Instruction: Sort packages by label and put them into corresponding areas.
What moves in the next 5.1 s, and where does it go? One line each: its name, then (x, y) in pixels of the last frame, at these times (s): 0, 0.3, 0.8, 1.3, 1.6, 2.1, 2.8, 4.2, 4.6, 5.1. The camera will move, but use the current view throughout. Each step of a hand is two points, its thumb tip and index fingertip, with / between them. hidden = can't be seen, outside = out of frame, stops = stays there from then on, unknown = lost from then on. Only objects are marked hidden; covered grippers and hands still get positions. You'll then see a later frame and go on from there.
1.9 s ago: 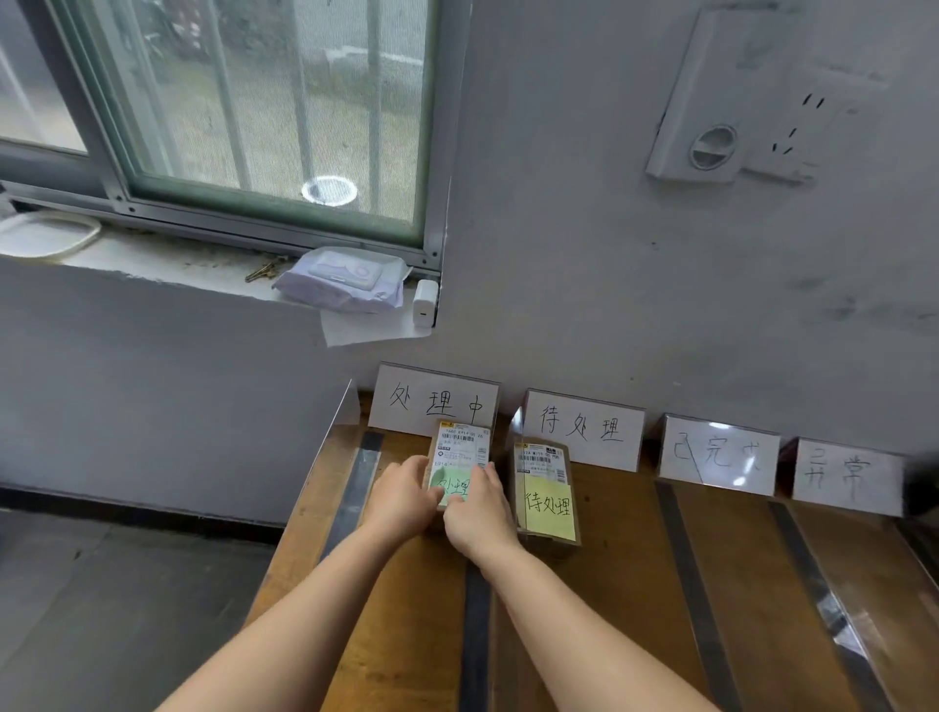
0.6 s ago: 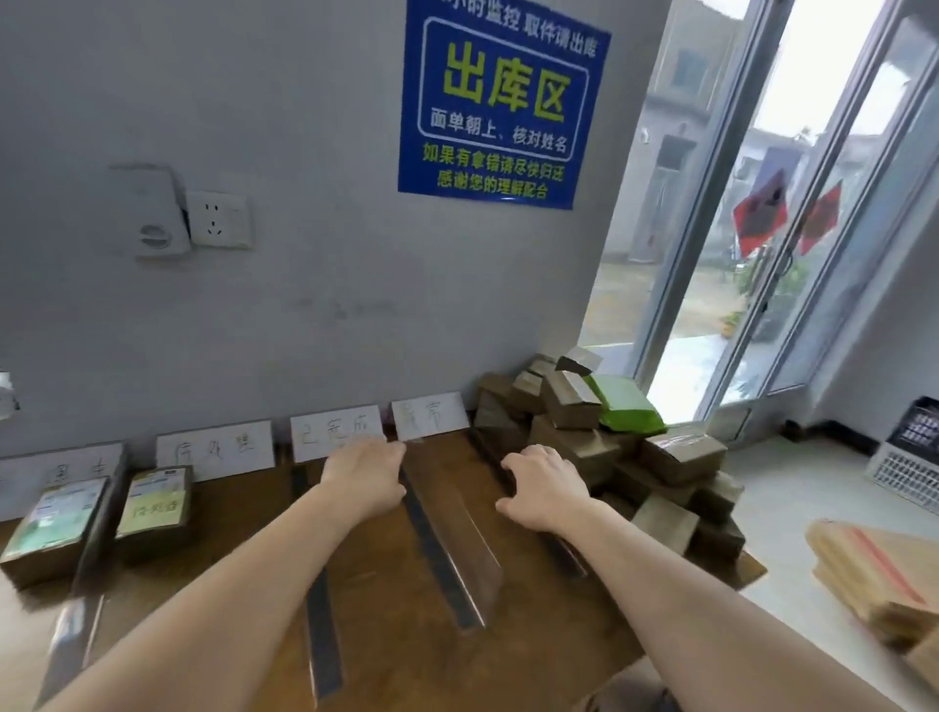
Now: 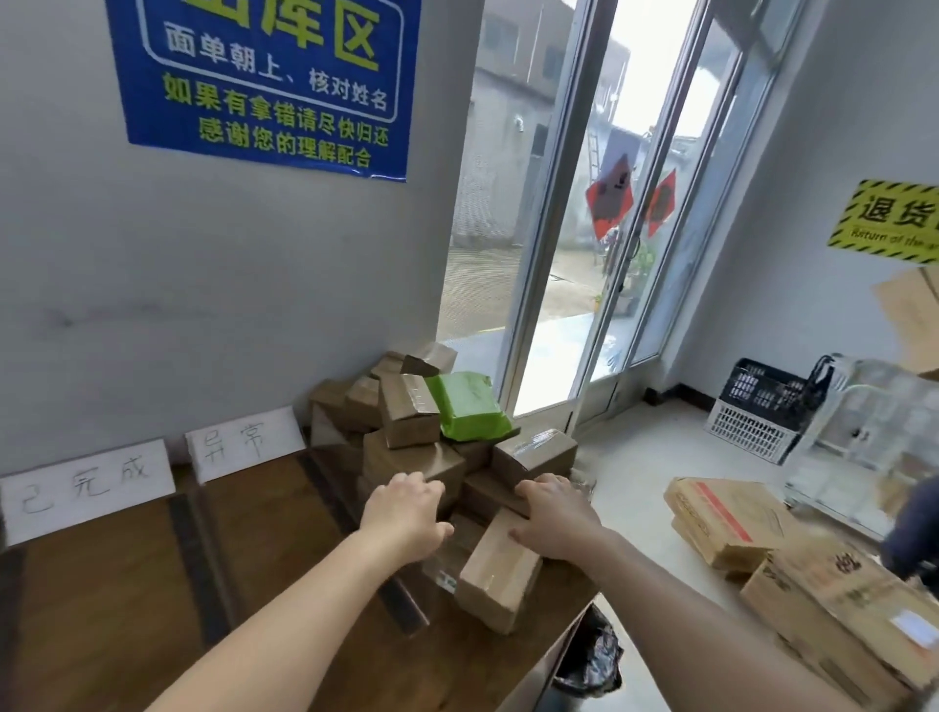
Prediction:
cardboard box with green 处理中 note: (499, 570) (499, 570) (515, 547) (532, 519) (508, 508) (500, 542) outside outside outside outside
cardboard box with green 已完成 note: (534, 455) (534, 455) (520, 461) (522, 463) (568, 443) (541, 480) (354, 624) outside outside outside
left hand: (456, 518)/(439, 486) (517, 554)/(490, 523) (532, 581)/(492, 513) (565, 516)/(484, 491) (505, 504)/(498, 508) (493, 539)/(453, 539) outside unknown
right hand: (509, 523)/(516, 491) (531, 506)/(537, 478) (547, 471)/(519, 434) (547, 490)/(516, 434) (580, 444)/(544, 424) (573, 435)/(520, 477) (403, 645)/(363, 613) outside outside outside

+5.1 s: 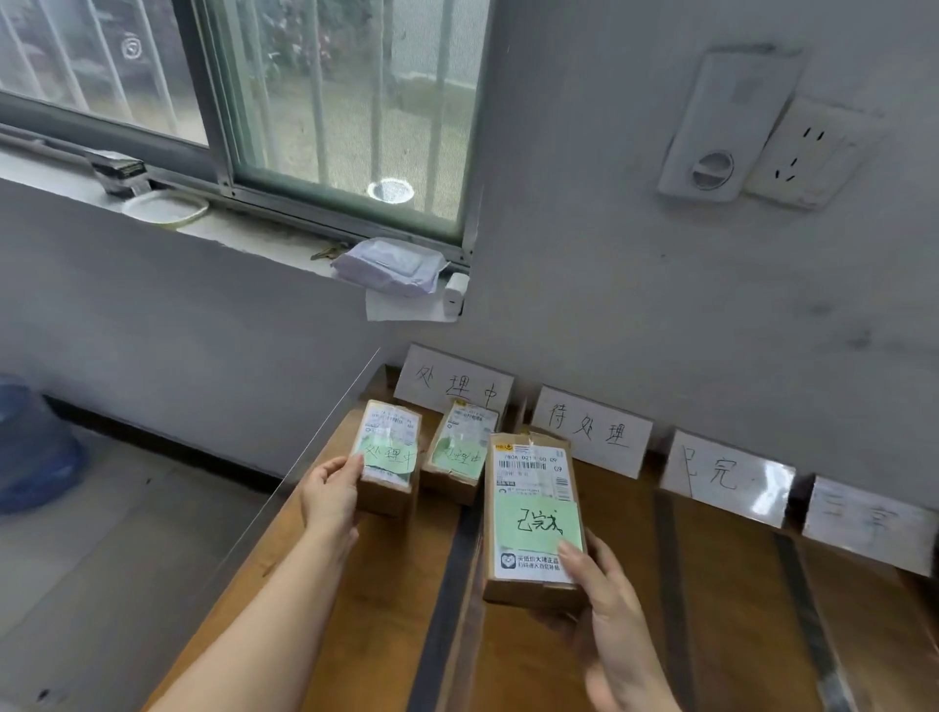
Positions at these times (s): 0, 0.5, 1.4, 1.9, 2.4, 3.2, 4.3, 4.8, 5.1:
cardboard box with green 处理中 note: (386, 454) (399, 440) (404, 429) (407, 422) (404, 429) stops
cardboard box with green 已完成 note: (536, 520) (531, 510) (545, 516) (560, 531) (609, 516) (813, 594) (696, 525) (707, 528) (704, 524)
left hand: (359, 456)/(353, 459) (375, 451)/(360, 437) (411, 453)/(384, 426) (416, 456)/(386, 423) (538, 437)/(522, 410) (845, 624)/(804, 560) (721, 554)/(700, 518) (730, 558)/(717, 518) (763, 569)/(756, 536)
right hand: (552, 550)/(561, 519) (543, 533)/(551, 508) (554, 531)/(572, 515) (565, 545)/(588, 534) (634, 553)/(644, 528) (887, 668)/(875, 638) (747, 570)/(744, 547) (771, 588)/(767, 554) (830, 607)/(822, 567)

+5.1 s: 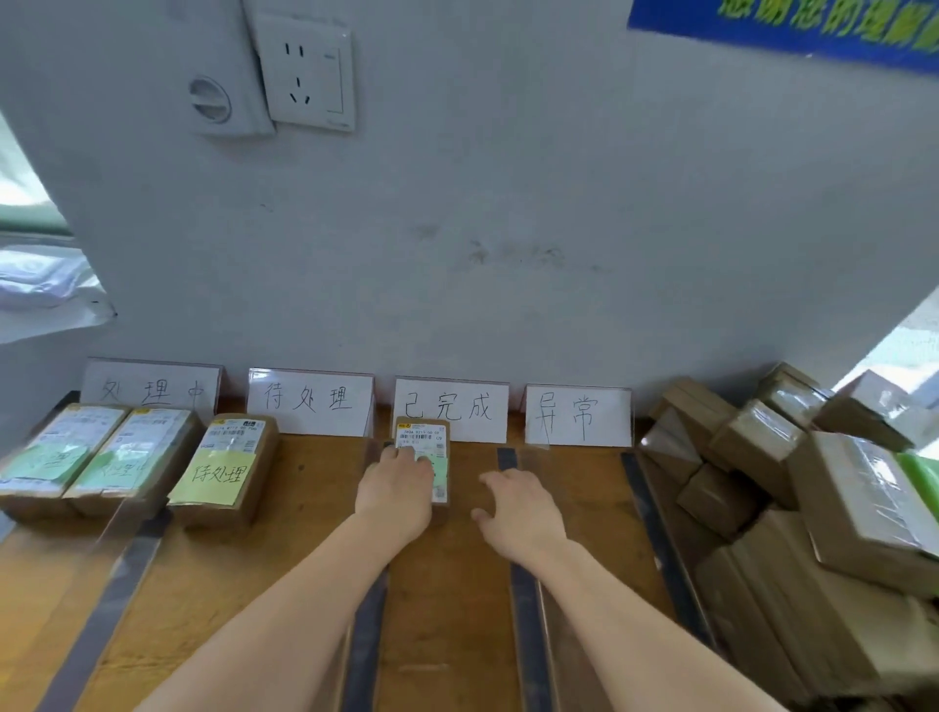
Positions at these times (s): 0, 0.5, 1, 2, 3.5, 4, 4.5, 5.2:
green plastic mailer bag: (924, 482) (924, 482) (924, 482) (924, 482) outside outside (793, 556) (615, 497)
cardboard box with green 待处理 note: hidden outside outside outside outside outside (938, 558) (721, 492)
left hand: (419, 487)/(422, 458) (509, 586)/(506, 538) outside outside outside outside (858, 647)/(828, 617) (637, 526)/(607, 519)
right hand: (473, 503)/(482, 468) (613, 608)/(608, 540) outside outside outside outside outside (802, 520)/(785, 499)

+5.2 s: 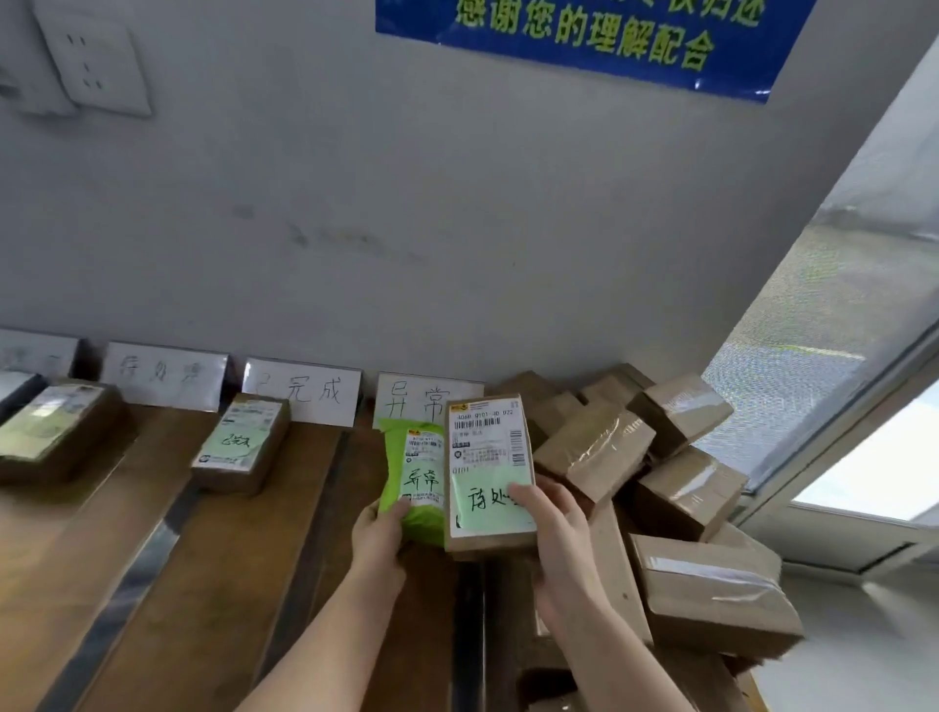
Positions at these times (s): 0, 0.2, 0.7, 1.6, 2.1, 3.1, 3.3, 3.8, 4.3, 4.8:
green plastic mailer bag: (417, 479) (430, 475) (442, 467) (432, 467) stops
cardboard box with green 待处理 note: (489, 473) (507, 471) (524, 461) (466, 470) (306, 526) outside (11, 447) (105, 423) (153, 435) (130, 428)
left hand: (410, 502)/(397, 497) (418, 494)/(405, 490) (445, 508)/(411, 474) (422, 455)/(443, 460) (249, 597)/(241, 540) outside outside (10, 433)/(39, 420) (15, 459)/(50, 432) (29, 450)/(55, 427)
right hand: (502, 491)/(521, 476) (517, 487)/(532, 473) (534, 470)/(543, 463) (483, 496)/(500, 476) (316, 593)/(349, 533) outside outside/(20, 449) (59, 445)/(113, 431) (121, 457)/(160, 440) (88, 448)/(126, 421)

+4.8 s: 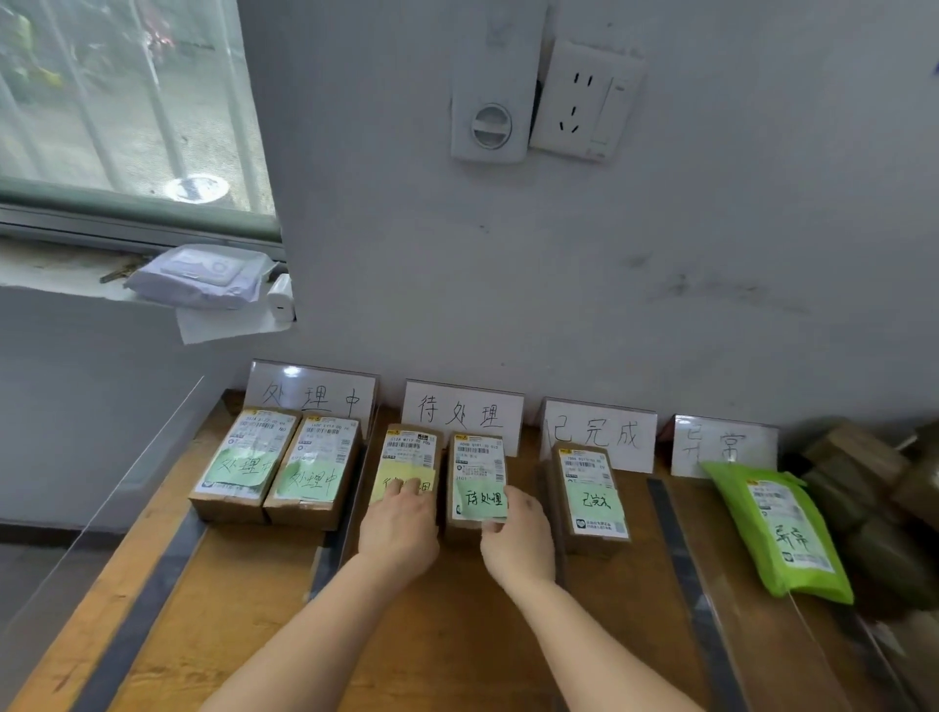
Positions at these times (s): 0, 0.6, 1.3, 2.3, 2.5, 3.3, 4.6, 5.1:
left hand: (433, 518)/(431, 487) (622, 551)/(617, 507) outside outside outside outside outside outside
right hand: (490, 515)/(502, 482) (747, 606)/(751, 550) outside outside outside outside outside outside

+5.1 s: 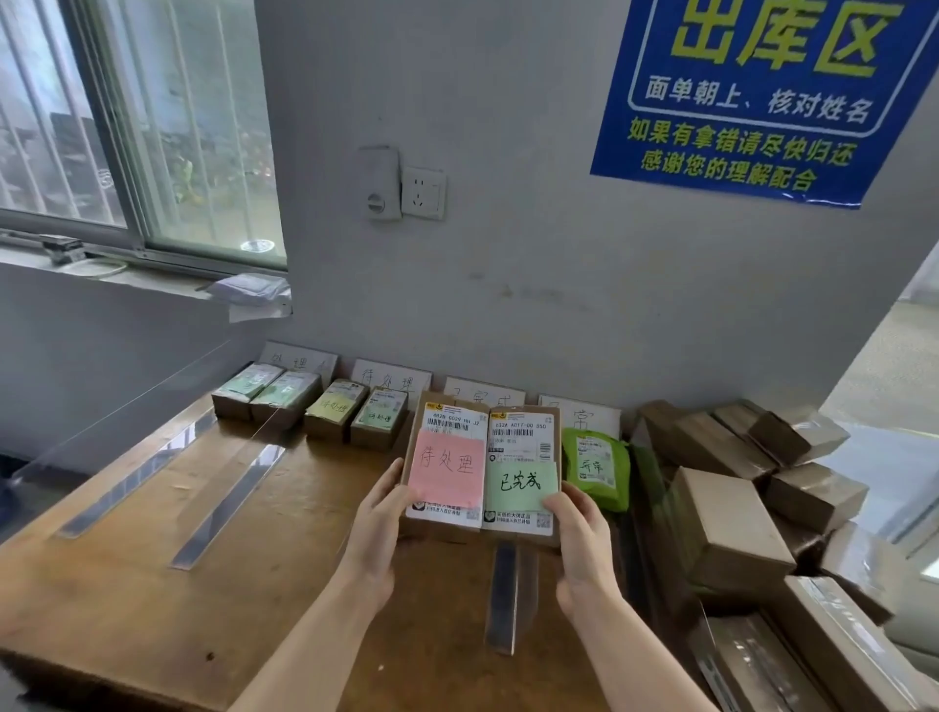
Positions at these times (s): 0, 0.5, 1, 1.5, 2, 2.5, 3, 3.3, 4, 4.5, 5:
cardboard box with pink note: (448, 467) (422, 437) (362, 418) (304, 445) (294, 452) (302, 443) stops
cardboard box with green 已完成 note: (521, 473) (484, 437) (430, 416) (371, 408) (366, 416) (368, 417) (419, 423) (468, 425) (494, 437) (494, 433) (493, 418)
left hand: (424, 489)/(415, 459) (406, 456)/(409, 436) (345, 431)/(339, 426) (284, 451)/(283, 449) (329, 476)/(290, 448) (312, 477)/(309, 439) (373, 415)/(372, 391) (462, 444)/(456, 416) (457, 449)/(464, 433) (456, 449)/(465, 431) (463, 433)/(471, 422)
right hand: (539, 498)/(554, 479) (500, 450)/(511, 443) (445, 426)/(457, 421) (385, 420)/(396, 416) (378, 429)/(391, 426) (380, 430)/(395, 426) (430, 439)/(442, 435) (480, 443)/(488, 445) (507, 451)/(519, 448) (504, 457)/(510, 444) (504, 434)/(510, 424)

